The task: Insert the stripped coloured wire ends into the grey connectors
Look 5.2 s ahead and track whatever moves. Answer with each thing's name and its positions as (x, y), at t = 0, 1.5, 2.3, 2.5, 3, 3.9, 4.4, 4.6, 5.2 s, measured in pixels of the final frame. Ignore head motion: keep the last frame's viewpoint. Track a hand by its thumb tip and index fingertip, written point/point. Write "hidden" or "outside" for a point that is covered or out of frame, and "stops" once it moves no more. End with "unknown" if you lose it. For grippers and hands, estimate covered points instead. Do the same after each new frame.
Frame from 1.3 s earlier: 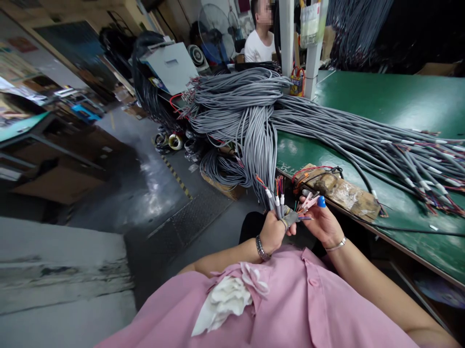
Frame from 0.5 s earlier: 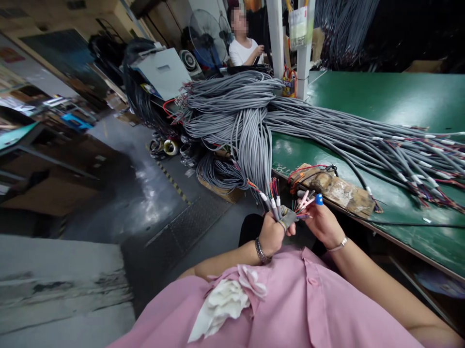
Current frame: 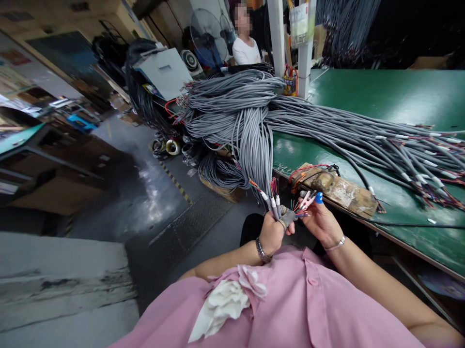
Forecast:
bunch of grey cables with coloured wire ends: (275, 208) (276, 210) (272, 213) (276, 216) (285, 219) (272, 210) (273, 213) (274, 214) (269, 212)
left hand: (293, 212)/(292, 224) (294, 212)/(294, 227) (289, 216)/(290, 230) (294, 220)/(292, 234) (300, 230)/(296, 236) (290, 215)/(293, 226) (294, 218)/(294, 230) (295, 220)/(294, 232) (287, 217)/(289, 226)
right hand: (316, 194)/(307, 196) (317, 193)/(305, 197) (317, 198)/(304, 205) (304, 214)/(300, 218) (299, 220)/(298, 222) (297, 216)/(301, 220) (294, 214)/(300, 221) (292, 214)/(294, 220) (292, 214)/(293, 218)

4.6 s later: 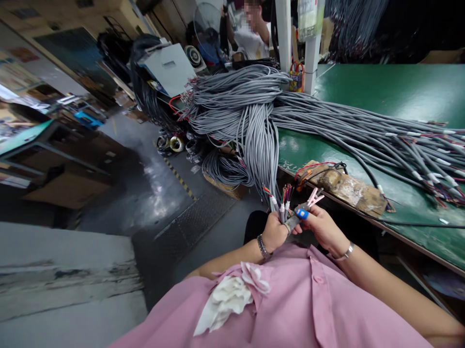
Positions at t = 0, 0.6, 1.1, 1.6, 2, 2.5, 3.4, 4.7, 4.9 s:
left hand: (302, 217)/(301, 230) (294, 214)/(296, 223) (293, 212)/(295, 222) (295, 213)/(294, 222) (306, 213)/(303, 224) (307, 215)/(303, 229) (306, 212)/(304, 223) (301, 213)/(301, 229) (301, 211)/(302, 226)
right hand: (300, 211)/(301, 217) (299, 211)/(300, 216) (302, 218)/(305, 222) (318, 211)/(312, 215) (325, 195)/(310, 203) (330, 191)/(313, 198) (326, 190)/(313, 195) stops

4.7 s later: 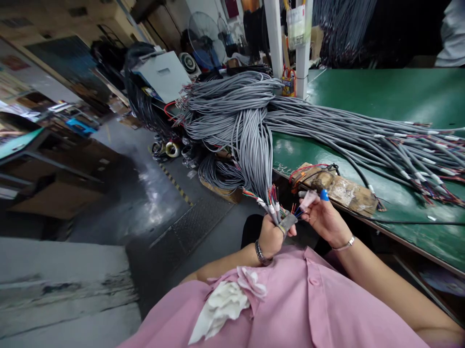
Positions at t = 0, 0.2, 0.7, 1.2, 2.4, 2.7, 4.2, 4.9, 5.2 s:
bunch of grey cables with coloured wire ends: (273, 211) (274, 210) (277, 209) (278, 210) (271, 207) (276, 205) (275, 210) (282, 208) (285, 216)
left hand: (295, 215)/(295, 231) (295, 213)/(295, 228) (296, 212)/(298, 226) (296, 213)/(297, 227) (293, 212)/(295, 227) (298, 210)/(300, 222) (296, 217)/(294, 233) (302, 216)/(298, 230) (304, 228)/(299, 229)
right hand: (321, 193)/(308, 198) (318, 194)/(308, 198) (318, 194)/(302, 197) (315, 192)/(306, 193) (322, 196)/(306, 204) (320, 195)/(305, 203) (318, 195)/(305, 202) (320, 193)/(306, 201) (325, 201)/(314, 207)

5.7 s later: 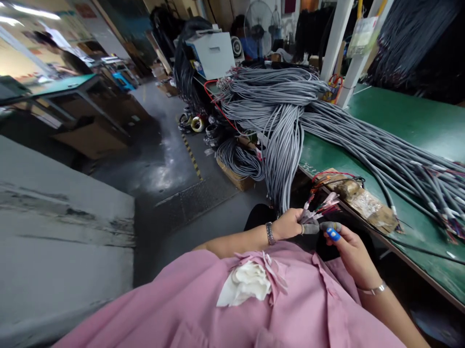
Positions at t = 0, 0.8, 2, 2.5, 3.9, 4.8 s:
bunch of grey cables with coloured wire ends: (305, 215) (251, 196) (295, 210) (294, 205) (302, 211) (295, 207)
left hand: (321, 235)/(318, 228) (267, 200)/(273, 203) (312, 221)/(303, 225) (311, 214)/(306, 223) (321, 226)/(310, 231) (316, 217)/(308, 226)

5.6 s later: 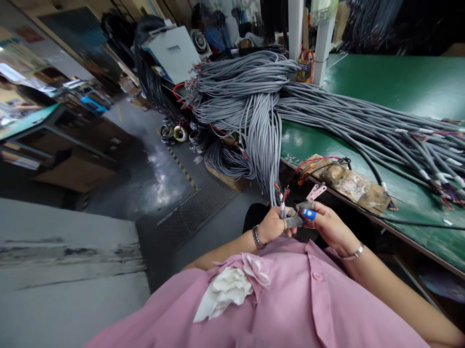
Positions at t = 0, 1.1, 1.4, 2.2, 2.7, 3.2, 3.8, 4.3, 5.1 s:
bunch of grey cables with coloured wire ends: (283, 207) (287, 192) (290, 193) (285, 191) (285, 192) (281, 194) (283, 196) (279, 195) (277, 198)
left hand: (303, 220)/(296, 228) (309, 210)/(302, 217) (310, 211)/(303, 217) (306, 207)/(301, 214) (307, 210)/(300, 216) (306, 208)/(299, 215) (306, 209)/(299, 218) (302, 205)/(298, 214) (301, 207)/(297, 217)
right hand: (305, 212)/(302, 211) (327, 185)/(311, 195) (327, 184)/(310, 189) (325, 187)/(313, 194) (330, 186)/(314, 193) stops

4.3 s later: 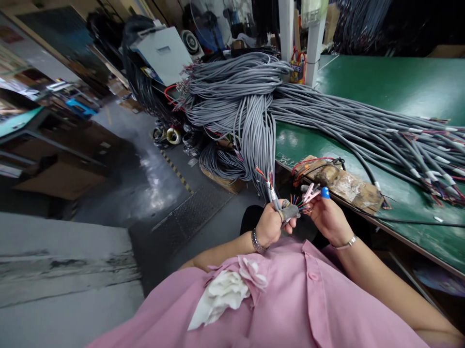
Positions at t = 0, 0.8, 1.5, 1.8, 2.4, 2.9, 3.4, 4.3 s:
bunch of grey cables with coloured wire ends: (274, 198) (272, 201) (276, 200) (276, 202) (274, 201) (275, 202) (274, 211) (289, 216)
left hand: (297, 207)/(294, 216) (296, 210)/(292, 220) (299, 207)/(297, 216) (299, 209)/(296, 217) (297, 208)/(295, 215) (298, 208)/(296, 216) (298, 224)/(292, 230) (305, 229)/(297, 234)
right hand: (323, 189)/(308, 195) (326, 189)/(308, 195) (322, 186)/(309, 189) (326, 185)/(310, 191) (322, 189)/(311, 192) (322, 188)/(310, 191) (309, 213)/(303, 217) (301, 217)/(300, 220)

